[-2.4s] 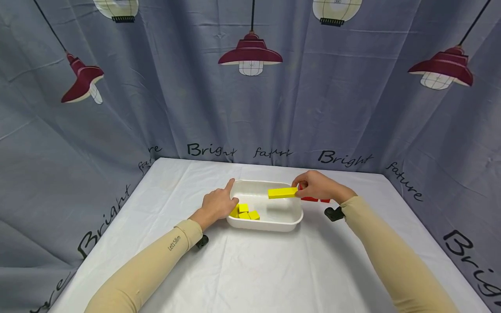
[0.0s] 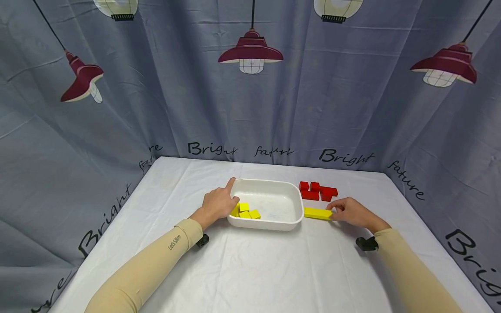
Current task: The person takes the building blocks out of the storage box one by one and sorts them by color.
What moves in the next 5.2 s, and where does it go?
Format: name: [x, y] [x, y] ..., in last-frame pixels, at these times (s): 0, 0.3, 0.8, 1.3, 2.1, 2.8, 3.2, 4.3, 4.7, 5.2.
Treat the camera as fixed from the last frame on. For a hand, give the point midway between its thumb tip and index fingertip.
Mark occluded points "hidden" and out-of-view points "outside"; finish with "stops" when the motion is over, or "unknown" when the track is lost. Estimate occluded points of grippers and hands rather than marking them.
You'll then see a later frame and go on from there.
right hand: [334, 214] [330, 215] [330, 215] [331, 214] [325, 208] [313, 203] [305, 201] [283, 200] [276, 201] [269, 205]

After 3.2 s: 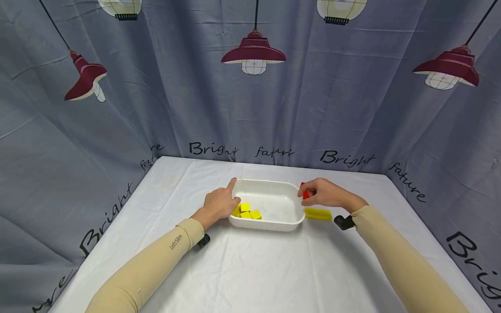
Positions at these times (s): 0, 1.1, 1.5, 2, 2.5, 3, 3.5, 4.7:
yellow cube: [256, 215] [256, 215] [256, 215] [256, 215] [256, 215] [256, 214] [255, 213] [273, 205]
right hand: [307, 202] [284, 201] [278, 202] [270, 206] [265, 208] [262, 214] [262, 215] [280, 204]

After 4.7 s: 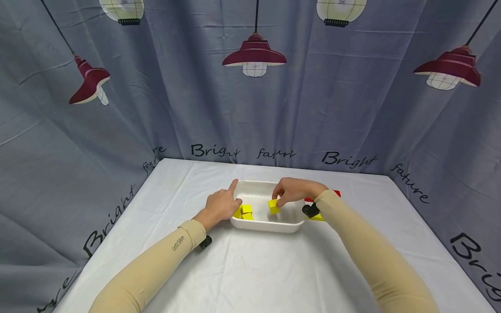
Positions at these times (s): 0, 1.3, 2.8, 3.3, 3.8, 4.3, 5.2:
yellow cube: [274, 206] [320, 200] [341, 214] stops
right hand: [281, 205] [329, 199] [349, 214] [347, 211] [332, 204] [317, 203] [286, 201]

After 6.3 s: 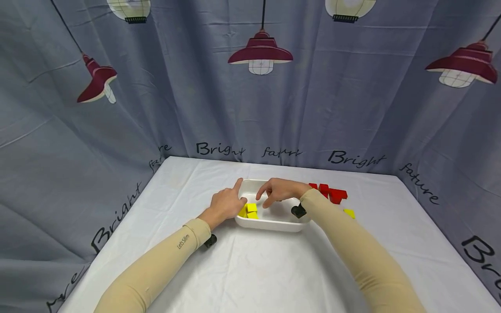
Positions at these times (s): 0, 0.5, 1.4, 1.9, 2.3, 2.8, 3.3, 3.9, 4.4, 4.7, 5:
yellow cube: [251, 207] [251, 207] [253, 207] [261, 204] [270, 201] [286, 201] [300, 204] [317, 210] [324, 218] [322, 223] [320, 223]
right hand: [266, 204] [260, 208] [261, 209] [269, 203] [278, 200] [294, 200] [309, 203] [327, 210] [332, 217] [331, 222] [329, 223]

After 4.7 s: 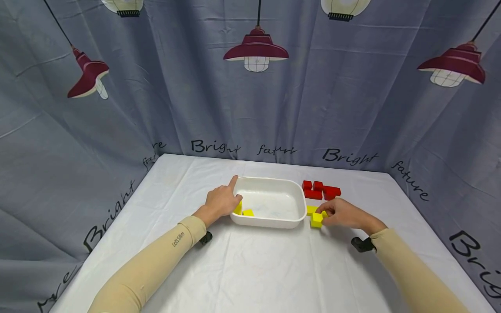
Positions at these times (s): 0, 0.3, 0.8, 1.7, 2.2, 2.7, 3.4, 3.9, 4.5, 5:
right hand: [325, 219] [323, 220] [320, 218] [320, 208] [305, 205] [290, 203] [273, 201] [265, 204] [259, 208] [256, 214]

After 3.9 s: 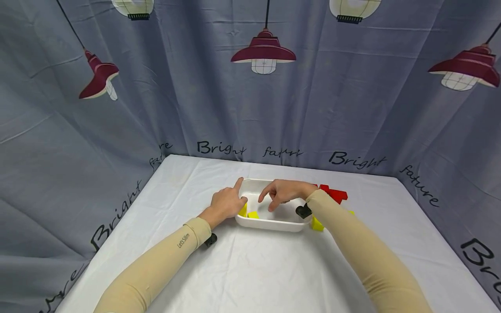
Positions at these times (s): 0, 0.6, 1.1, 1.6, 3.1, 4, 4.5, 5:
yellow cube: [253, 215] [253, 215] [253, 215] [252, 214] [261, 211] [289, 202] [312, 205] [326, 211]
right hand: [270, 206] [265, 211] [261, 216] [260, 215] [268, 210] [296, 202] [318, 206] [334, 211]

